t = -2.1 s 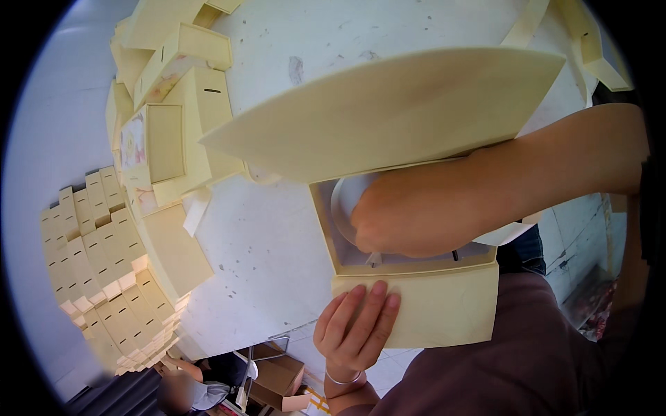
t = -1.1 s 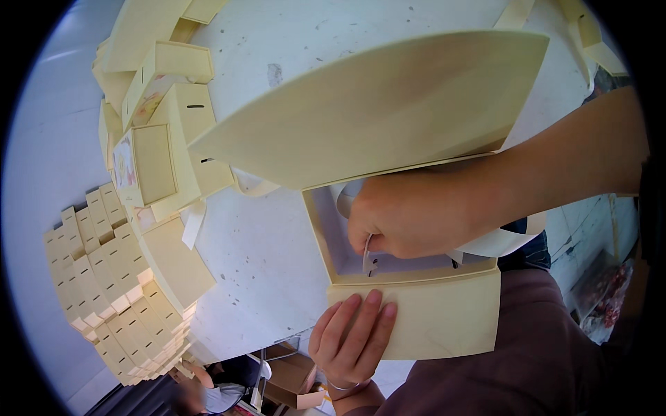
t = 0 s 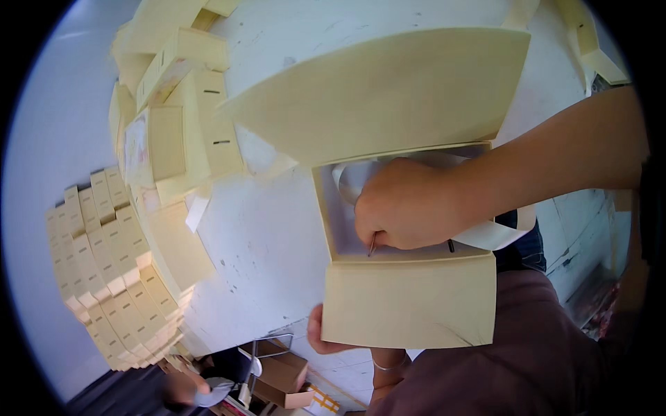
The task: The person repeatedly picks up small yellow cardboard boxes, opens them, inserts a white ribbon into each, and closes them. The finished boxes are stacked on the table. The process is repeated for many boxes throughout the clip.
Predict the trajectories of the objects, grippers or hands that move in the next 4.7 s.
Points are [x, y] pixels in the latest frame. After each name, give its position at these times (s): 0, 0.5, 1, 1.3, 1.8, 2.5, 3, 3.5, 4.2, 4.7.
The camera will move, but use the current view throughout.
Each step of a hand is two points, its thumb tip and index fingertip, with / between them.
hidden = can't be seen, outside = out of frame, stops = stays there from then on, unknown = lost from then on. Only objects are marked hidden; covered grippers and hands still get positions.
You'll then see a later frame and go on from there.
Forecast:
yellow cardboard gift box: [406, 206] [406, 201] [396, 194] [410, 190] [413, 214] [405, 208] [393, 220] [372, 255] [403, 246] [517, 13]
white satin ribbon: [349, 182] [380, 234] [380, 202] [385, 197] [381, 194] [373, 194] [366, 203] [324, 300] [417, 328] [559, 282]
left hand: [379, 290]/[365, 298] [372, 272]/[364, 287] [348, 332]/[337, 336] [454, 351]/[428, 358] [400, 327]/[414, 312] [400, 325]/[413, 308] [409, 322]/[375, 336] [432, 252]/[421, 251] [479, 246]/[439, 232] [517, 188]/[495, 159]
right hand: [381, 237]/[383, 238] [395, 219]/[370, 217] [462, 207]/[453, 210] [449, 183]/[448, 182] [455, 216]/[452, 212] [455, 227]/[450, 220] [441, 244]/[450, 236] [452, 230]/[426, 242] [485, 241]/[455, 194] [553, 59]/[530, 53]

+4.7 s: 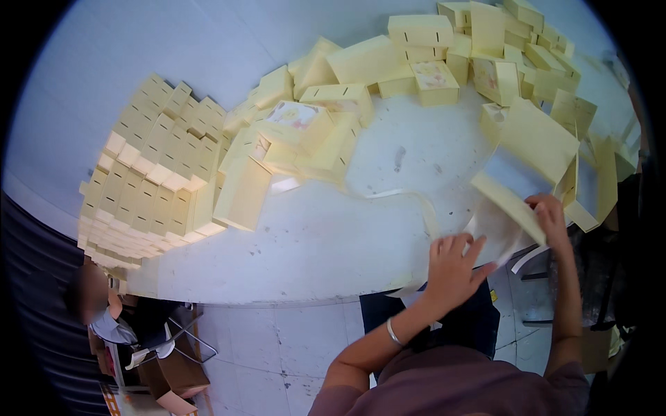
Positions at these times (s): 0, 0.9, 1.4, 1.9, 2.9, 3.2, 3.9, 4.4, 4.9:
white satin ribbon: [489, 229] [527, 213] stops
yellow cardboard gift box: [295, 125] [397, 260] [409, 249] [409, 230] [439, 234] [419, 229] [421, 250] [423, 257] [423, 257]
white satin ribbon: hidden hidden hidden hidden [427, 210] [411, 224] [412, 233] [414, 245] [427, 232]
left hand: [488, 261]/[481, 238] [398, 319]/[397, 306] [370, 234]/[366, 229] [367, 212]/[360, 211] [455, 307]/[441, 277] [377, 254]/[355, 225] [379, 306]/[346, 278] [372, 302]/[335, 264] [420, 238]/[414, 231]
right hand: [536, 206]/[529, 205] [423, 271]/[424, 251] [426, 279]/[410, 248] [438, 178]/[435, 184] [452, 254]/[440, 241] [440, 243]/[419, 221] [414, 286]/[413, 283] [416, 242]/[413, 249] [435, 205]/[433, 196]

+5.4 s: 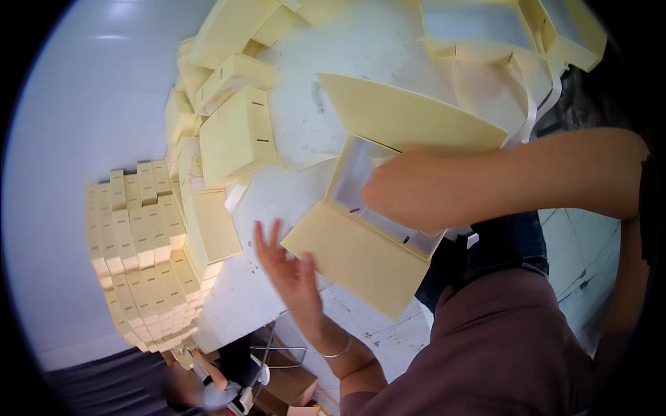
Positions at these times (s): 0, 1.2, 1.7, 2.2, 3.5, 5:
yellow cardboard gift box: [385, 203] [392, 197] [395, 198] [397, 181] [399, 184] [412, 154]
white satin ribbon: [380, 164] [375, 153] [413, 216] [394, 187] [410, 168] [361, 251]
left hand: [299, 250]/[259, 224] [324, 257]/[284, 230] [342, 231]/[319, 218] [341, 282]/[320, 280] [440, 235]/[423, 225] [363, 279]/[362, 280]
right hand: [412, 205]/[406, 205] [374, 213]/[374, 210] [365, 194]/[370, 195] [417, 198]/[424, 197] [441, 222]/[440, 219] [455, 213]/[447, 204]

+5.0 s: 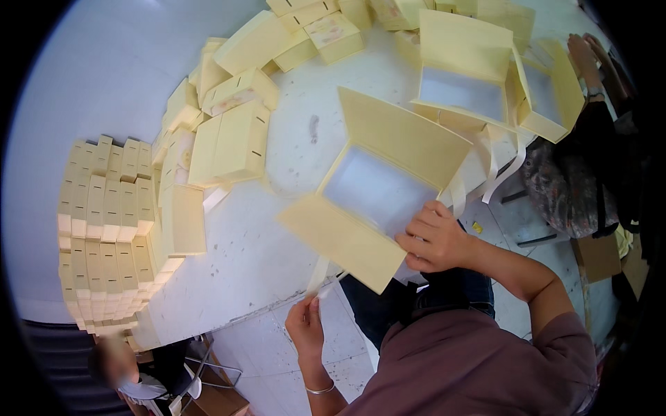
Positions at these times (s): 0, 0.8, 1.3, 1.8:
yellow cardboard gift box: [380, 192] [474, 90] [469, 73] [469, 73]
white satin ribbon: [319, 272] [398, 124] [398, 124] [364, 118]
yellow cardboard gift box: [242, 142] [242, 142] [252, 162] [231, 249]
long cream satin ribbon: [281, 192] [354, 180] [341, 198] [341, 198]
left hand: [316, 301]/[315, 301] [325, 189]/[314, 189] [265, 196]/[239, 177] [232, 284]/[205, 267]
right hand: [409, 249]/[403, 239] [487, 137]/[484, 117] [488, 193]/[496, 163] [361, 119]/[358, 102]

